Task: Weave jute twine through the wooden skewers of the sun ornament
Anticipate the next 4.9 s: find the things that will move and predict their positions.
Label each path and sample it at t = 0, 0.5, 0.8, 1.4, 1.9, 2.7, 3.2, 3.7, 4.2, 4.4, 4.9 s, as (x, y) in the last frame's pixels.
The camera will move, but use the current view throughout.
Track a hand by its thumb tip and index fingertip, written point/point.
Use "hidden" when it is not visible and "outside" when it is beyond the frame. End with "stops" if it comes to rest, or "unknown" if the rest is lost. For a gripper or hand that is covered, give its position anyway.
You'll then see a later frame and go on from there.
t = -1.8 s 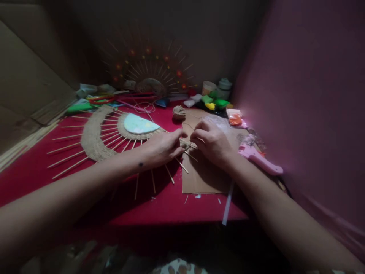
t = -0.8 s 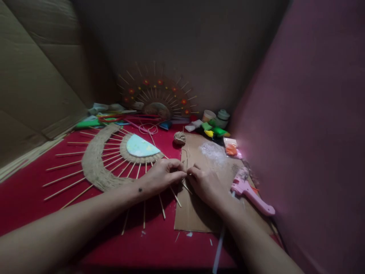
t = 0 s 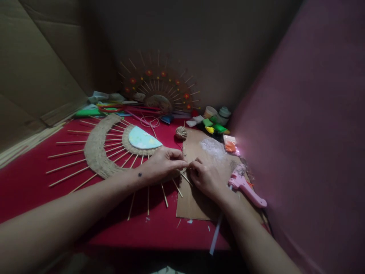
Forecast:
woven jute and skewer sun ornament: (129, 152) (128, 155) (131, 155) (134, 155) (136, 157) (133, 156) (132, 156) (130, 159) (127, 161) (128, 162) (130, 163)
left hand: (189, 164)/(185, 169) (193, 181)/(195, 181) (195, 188)/(197, 189) (195, 200)/(196, 205) (202, 210)/(198, 219) (172, 175)/(168, 180) (173, 180)/(170, 186) (170, 180)/(171, 185) (172, 183)/(174, 188) (170, 189)/(170, 195) (162, 225)/(170, 222)
right hand: (192, 170)/(188, 172) (192, 168)/(190, 169) (190, 171)/(191, 169) (190, 170)/(191, 169) (191, 171)/(191, 170) (190, 170)/(190, 168) (194, 168)/(191, 168) (178, 189)/(180, 187) (176, 186)/(174, 185) (176, 183)/(175, 187) (179, 185)/(176, 189)

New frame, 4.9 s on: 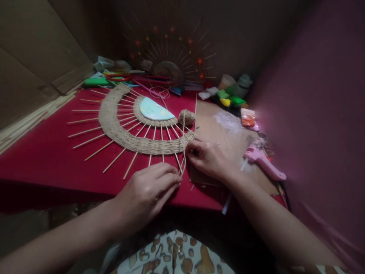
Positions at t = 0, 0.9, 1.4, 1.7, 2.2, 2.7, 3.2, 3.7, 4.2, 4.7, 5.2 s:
woven jute and skewer sun ornament: (140, 124) (141, 124) (138, 123) (135, 124) (133, 125) (133, 125) (133, 126) (131, 128) (137, 129) stops
ball of jute twine: (186, 118) (186, 118) (186, 118) (186, 118) (189, 122) (153, 82) (146, 84) stops
left hand: (176, 185)/(183, 183) (148, 149)/(147, 153) (140, 152)/(139, 148) (134, 154)/(129, 149) (139, 156)/(137, 155) (141, 157)/(140, 157) (140, 162)/(137, 161) (136, 158)/(130, 152) (130, 167)/(128, 156) (132, 189)/(133, 171) (121, 175)/(127, 160)
right hand: (191, 153)/(187, 157) (192, 154)/(186, 154) (192, 154)/(187, 155) (190, 154)/(186, 155) (182, 137)/(177, 141) (187, 113)/(176, 111) (179, 154)/(171, 159) (172, 152)/(165, 155) (149, 159)/(149, 166) (148, 166)/(150, 167) (147, 162)/(149, 165)

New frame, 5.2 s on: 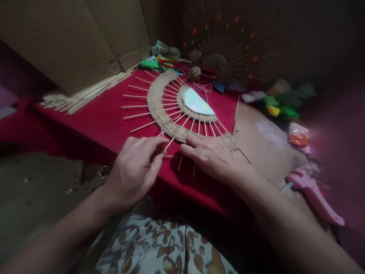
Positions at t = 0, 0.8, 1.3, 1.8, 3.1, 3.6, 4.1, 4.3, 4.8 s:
left hand: (162, 155)/(171, 142) (160, 135)/(163, 127) (155, 130)/(158, 132) (154, 133)/(157, 136) (149, 142)/(151, 145) (148, 143)/(148, 145) (137, 148)/(138, 151) (135, 148)/(137, 152) (149, 128)/(151, 131)
right hand: (185, 150)/(183, 153) (203, 127)/(200, 116) (204, 127)/(202, 116) (179, 137)/(172, 142) (177, 143)/(171, 146) (178, 143)/(171, 144) (158, 136)/(159, 139) (158, 136)/(160, 139) (172, 141)/(174, 146)

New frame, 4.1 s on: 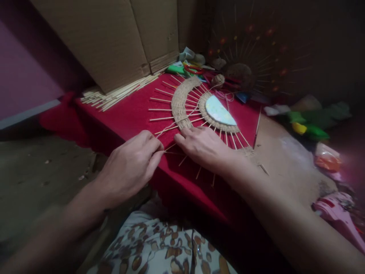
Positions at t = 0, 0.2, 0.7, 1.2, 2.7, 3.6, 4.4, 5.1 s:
woven jute and skewer sun ornament: (205, 124) (204, 125) (204, 123) (204, 121) (203, 116) stops
left hand: (162, 151)/(161, 153) (161, 151)/(160, 154) (173, 132)/(174, 135) (178, 127)/(181, 126) (180, 128)/(180, 129) stops
right hand: (181, 141)/(180, 143) (181, 141)/(181, 144) (195, 147)/(196, 153) (208, 155)/(199, 150) (212, 132)/(219, 112) (210, 132)/(218, 113) (241, 167)/(252, 144) (252, 164)/(253, 146)

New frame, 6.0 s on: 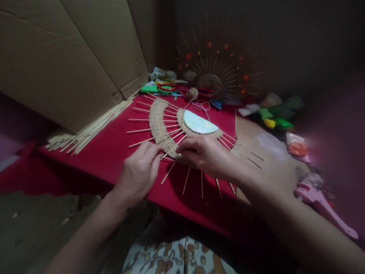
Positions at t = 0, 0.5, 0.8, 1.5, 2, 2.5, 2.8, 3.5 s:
left hand: (160, 154)/(166, 152) (152, 157)/(158, 154) (144, 163)/(153, 158) (140, 173)/(146, 160) (146, 151)/(152, 139) (158, 135)/(157, 126) (145, 128)/(146, 119) (135, 135)/(138, 125)
right hand: (182, 152)/(175, 156) (167, 154)/(163, 155) (164, 157)/(161, 157) (165, 155)/(162, 156) (170, 153)/(165, 153) (169, 155)/(164, 155) (168, 156)/(165, 156) (153, 137)/(151, 138)

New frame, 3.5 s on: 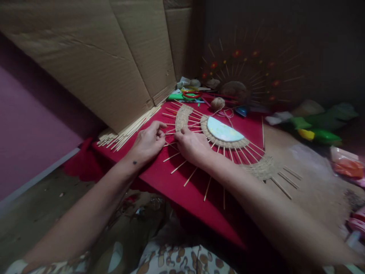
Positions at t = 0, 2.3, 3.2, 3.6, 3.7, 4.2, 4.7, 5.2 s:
woven jute and skewer sun ornament: (208, 144) (217, 145) (223, 151) stops
left hand: (163, 138)/(166, 128) (180, 141)/(181, 140) (178, 148)/(183, 145) (172, 149)/(176, 148) (171, 150)/(176, 147) (168, 152)/(174, 152) (164, 159)/(167, 149) (164, 159)/(169, 153)
right hand: (179, 140)/(176, 141) (184, 148)/(179, 151) (212, 172)/(206, 173) (199, 151)/(194, 154) (191, 150)/(186, 152) (184, 150)/(182, 154) stops

